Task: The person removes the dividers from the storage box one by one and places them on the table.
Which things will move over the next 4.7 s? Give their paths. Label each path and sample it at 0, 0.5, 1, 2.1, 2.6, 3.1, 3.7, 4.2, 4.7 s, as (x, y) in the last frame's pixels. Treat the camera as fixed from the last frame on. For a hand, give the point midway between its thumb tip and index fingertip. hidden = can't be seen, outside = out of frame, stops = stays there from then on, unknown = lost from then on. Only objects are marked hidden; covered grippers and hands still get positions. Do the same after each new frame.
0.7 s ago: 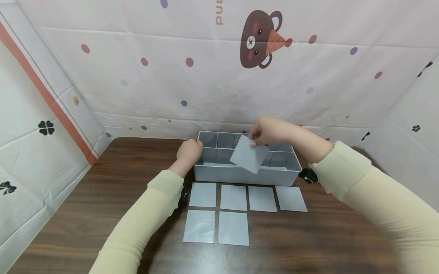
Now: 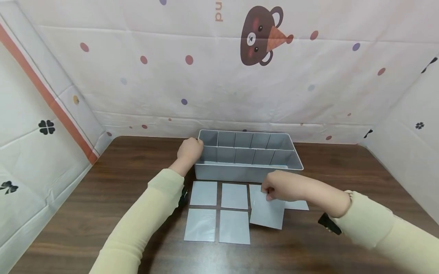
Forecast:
gray square plastic divider: (268, 211) (270, 225) (269, 229) stops
right hand: (273, 199) (272, 216) (271, 223) (268, 224) (268, 223) (268, 221) (257, 186) (235, 139) (226, 126)

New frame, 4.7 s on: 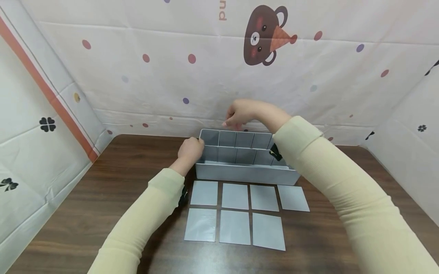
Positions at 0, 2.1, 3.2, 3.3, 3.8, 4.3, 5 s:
right hand: (229, 126) (218, 138) (217, 130) (217, 129) (218, 127) (219, 123) (219, 122)

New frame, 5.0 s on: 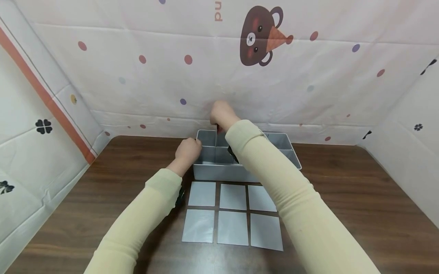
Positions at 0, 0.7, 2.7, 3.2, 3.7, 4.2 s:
gray square plastic divider: (217, 134) (221, 121) (294, 221) (302, 229) (299, 227) hidden
right hand: (216, 122) (223, 109) (295, 212) (304, 221) (294, 223) unknown

